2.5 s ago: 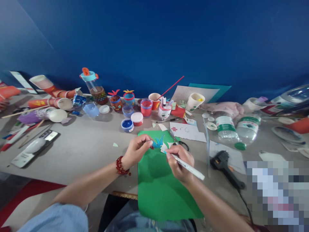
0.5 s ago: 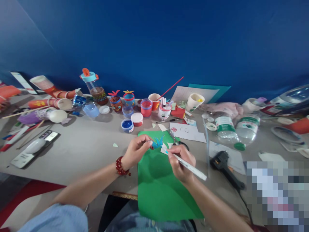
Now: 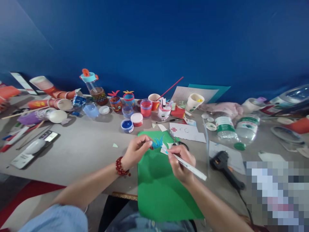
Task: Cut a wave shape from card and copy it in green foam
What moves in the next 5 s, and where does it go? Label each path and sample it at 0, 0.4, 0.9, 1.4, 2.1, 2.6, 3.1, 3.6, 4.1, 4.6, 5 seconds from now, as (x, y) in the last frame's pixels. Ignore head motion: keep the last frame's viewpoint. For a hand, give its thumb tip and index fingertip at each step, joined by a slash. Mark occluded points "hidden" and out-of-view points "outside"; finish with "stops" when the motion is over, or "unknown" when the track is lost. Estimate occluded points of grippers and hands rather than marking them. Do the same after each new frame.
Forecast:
white marker with blue tip: (186, 165) (187, 164) (187, 164) (187, 164) (187, 163) (187, 162) (187, 162) (187, 146) (187, 149) (191, 162) (192, 161)
left hand: (153, 142)/(151, 148) (152, 142)/(151, 148) (152, 142)/(151, 148) (152, 142)/(151, 148) (152, 142)/(151, 148) (153, 142)/(151, 148) (152, 142)/(151, 148) (153, 143)/(152, 149) (158, 148)/(157, 149) (155, 146)/(154, 145) (154, 146)/(153, 146)
right hand: (172, 152)/(169, 154) (172, 151)/(169, 153) (172, 152)/(170, 153) (172, 152)/(170, 153) (172, 151)/(170, 153) (173, 151)/(170, 153) (173, 152)/(170, 153) (176, 138)/(175, 133) (171, 142)/(175, 136) (177, 150)/(177, 148) (178, 150)/(178, 149)

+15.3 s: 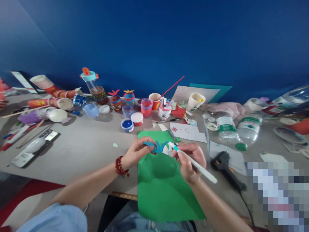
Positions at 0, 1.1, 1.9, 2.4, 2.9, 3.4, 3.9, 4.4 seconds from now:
white marker with blue tip: (195, 163) (191, 145) (189, 151) (188, 152) (186, 152) (186, 152) (189, 150) (191, 148)
left hand: (154, 147)/(155, 148) (152, 144)/(150, 143) (154, 148)/(150, 146) (155, 149)/(151, 148) stops
right hand: (180, 151)/(180, 150) (181, 144)/(180, 141) (180, 151)/(178, 151) (179, 152)/(177, 152) (177, 154)/(175, 154) (178, 152)/(176, 152) (180, 149)/(179, 150) (183, 147)/(181, 148)

